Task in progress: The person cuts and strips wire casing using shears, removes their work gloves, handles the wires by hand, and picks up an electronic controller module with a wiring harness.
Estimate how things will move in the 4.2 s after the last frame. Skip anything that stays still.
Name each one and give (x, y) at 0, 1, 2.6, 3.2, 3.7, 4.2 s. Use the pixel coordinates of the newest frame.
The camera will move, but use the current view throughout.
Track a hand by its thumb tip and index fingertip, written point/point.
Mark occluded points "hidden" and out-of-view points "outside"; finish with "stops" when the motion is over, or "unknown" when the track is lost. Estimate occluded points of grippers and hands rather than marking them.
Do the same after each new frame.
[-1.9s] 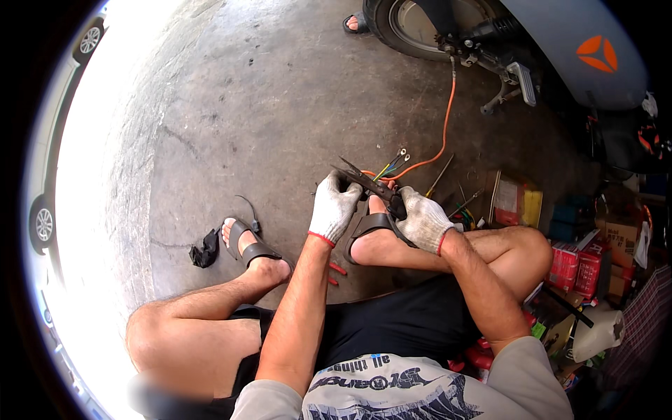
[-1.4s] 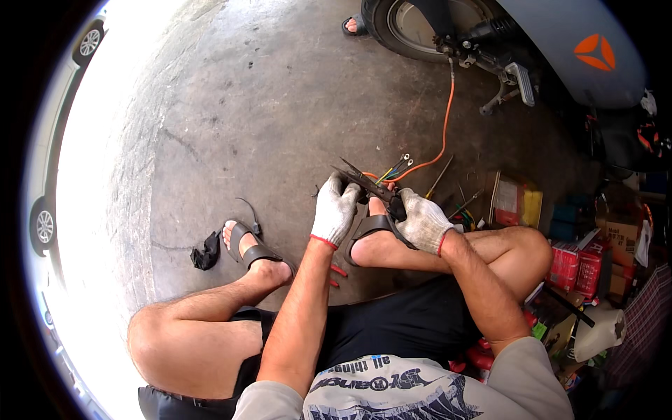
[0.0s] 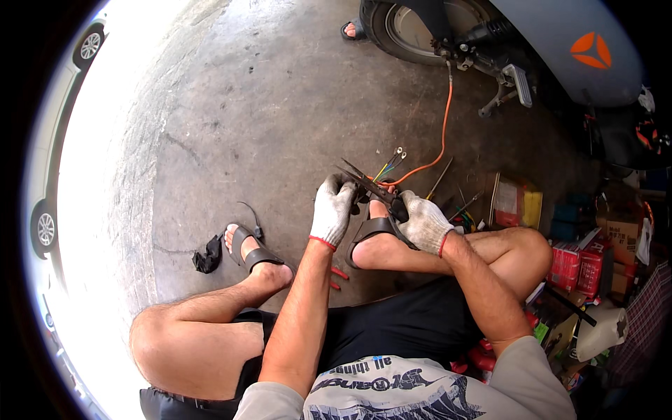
large black shears: (380, 193) (380, 193) (376, 192) (378, 198) (387, 206) (394, 207)
right hand: (393, 216)/(405, 206) (392, 213)/(399, 195) (386, 213)/(396, 203) (388, 213)/(392, 206) (389, 219)/(384, 219) (405, 217)/(398, 224)

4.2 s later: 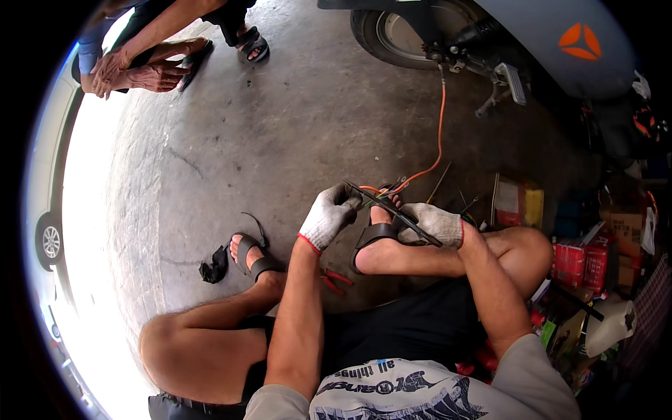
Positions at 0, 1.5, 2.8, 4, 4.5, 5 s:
large black shears: (394, 212) (378, 203) (378, 204) (378, 200) (377, 199) (386, 208)
left hand: (360, 198)/(360, 201) (359, 201)/(361, 196) (359, 195)/(357, 197) (349, 189)/(351, 187) (350, 190)/(350, 188) (357, 185)/(358, 194)
right hand: (404, 222)/(398, 229) (394, 220)/(395, 208) (393, 219)/(391, 212) (394, 216)/(396, 209) (387, 216)/(394, 206) (394, 216)/(387, 216)

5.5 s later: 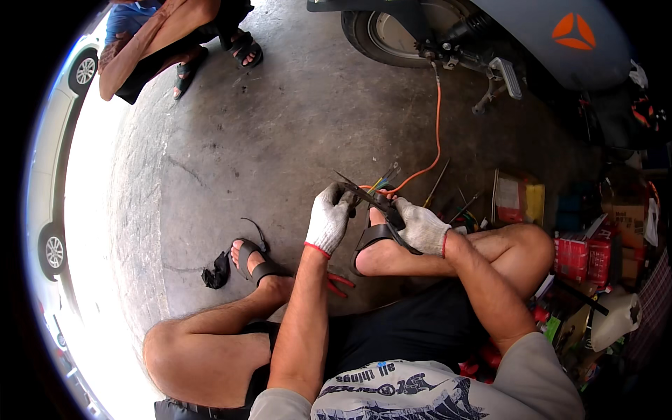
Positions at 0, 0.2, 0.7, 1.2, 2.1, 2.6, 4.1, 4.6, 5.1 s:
large black shears: (379, 205) (377, 200) (377, 200) (384, 207) (380, 201) (380, 203) (381, 202) (388, 192) (389, 165)
left hand: (353, 191)/(355, 195) (351, 193)/(355, 193) (353, 191)/(355, 193) (357, 195)/(357, 200) (350, 190)/(350, 191) (353, 190)/(354, 191) (353, 190)/(347, 188) (351, 193)/(347, 190) (365, 200)/(360, 197)
right hand: (393, 217)/(388, 214) (391, 217)/(394, 209) (390, 218)/(394, 210) (393, 223)/(390, 215) (390, 218)/(399, 204) (389, 219)/(394, 209) (392, 215)/(395, 201) (398, 213)/(408, 206) (388, 193)/(394, 179)

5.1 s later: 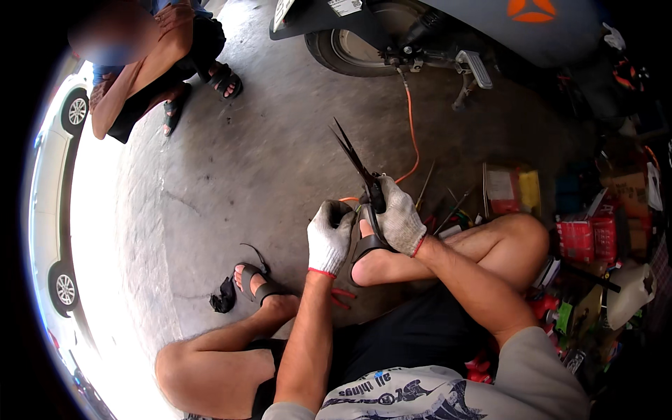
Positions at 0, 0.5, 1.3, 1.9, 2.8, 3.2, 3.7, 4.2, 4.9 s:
large black shears: (366, 176) (368, 181) (381, 179) (376, 177) (368, 208) stops
left hand: (350, 213)/(345, 211) (364, 214)/(361, 210) (347, 210)/(346, 209) (365, 214)/(363, 211) (344, 204)/(345, 204) (344, 209)/(344, 206) (344, 209)/(343, 209) (342, 208)/(340, 207) (338, 208)/(339, 205)
right hand: (369, 203)/(374, 189) (371, 203)/(377, 187) (387, 206)/(397, 190) (376, 200)/(381, 188) (384, 228)/(395, 215) (382, 228)/(395, 218) (386, 228)/(396, 218) (386, 227)/(395, 217) (377, 228)/(388, 216)

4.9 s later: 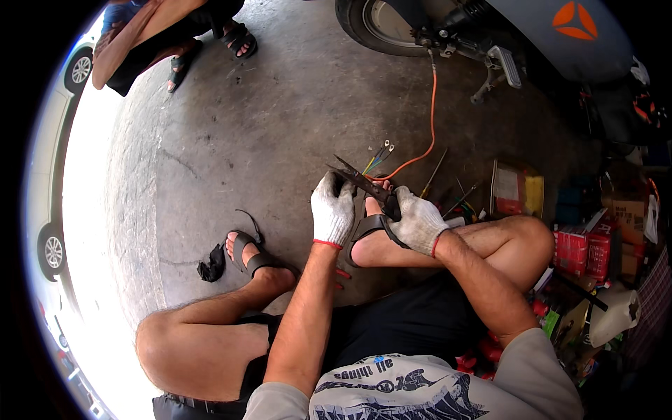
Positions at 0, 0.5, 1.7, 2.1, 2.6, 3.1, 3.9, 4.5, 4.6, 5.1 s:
large black shears: (375, 190) (377, 193) (405, 184) (483, 137) (438, 200) (422, 173) (422, 179) stops
orange motor cable with colored wire ends: (430, 148) (432, 149) (431, 149) (429, 146) (431, 148) (430, 148) (439, 102) (447, 149) (446, 152) (448, 145)
left hand: (346, 182)/(348, 180) (348, 181)/(350, 181) (349, 187)/(352, 189) (338, 179)/(338, 177) (325, 178)/(326, 179) (335, 177)/(337, 178) (350, 170)/(353, 171) (363, 179)/(366, 184) (364, 183)/(367, 186) (369, 183)/(369, 184)
right hand: (385, 209)/(398, 198) (390, 209)/(394, 199) (404, 210)/(399, 203) (488, 165)/(493, 150) (445, 208)/(449, 196) (424, 195)/(439, 177) (430, 148)/(419, 139) (374, 176)/(380, 168) (372, 180)/(377, 172) (380, 180)/(381, 181)

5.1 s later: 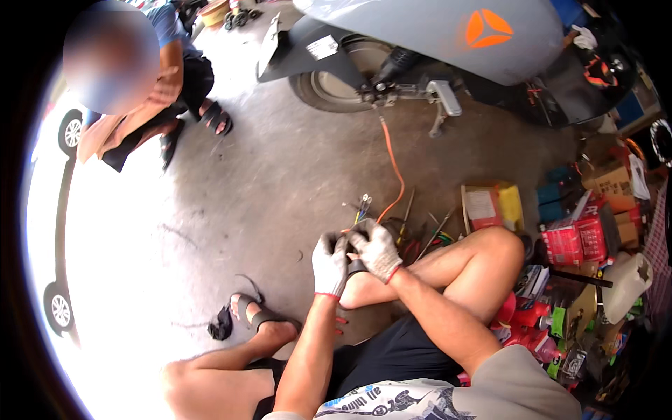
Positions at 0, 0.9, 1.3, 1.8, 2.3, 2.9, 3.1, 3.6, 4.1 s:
orange motor cable with colored wire ends: (402, 189) (399, 191) (397, 194) (399, 195) (393, 193) (396, 194) (399, 193) (397, 194) (389, 195)
left hand: (341, 239)/(342, 240) (348, 244)/(344, 237) (344, 240)/(345, 239) (342, 240)/(343, 240) (343, 242)/(341, 239) (344, 242)/(340, 238) (345, 240)/(340, 236) (338, 238)/(335, 237) (302, 238)/(297, 235)
right hand: (348, 235)/(350, 235) (357, 225)/(357, 226) (350, 235)/(351, 235) (352, 238)/(354, 240) (350, 238)/(350, 231) (353, 243)/(349, 246) (355, 246)/(356, 249) (349, 243)/(348, 240) (358, 244)/(356, 240)

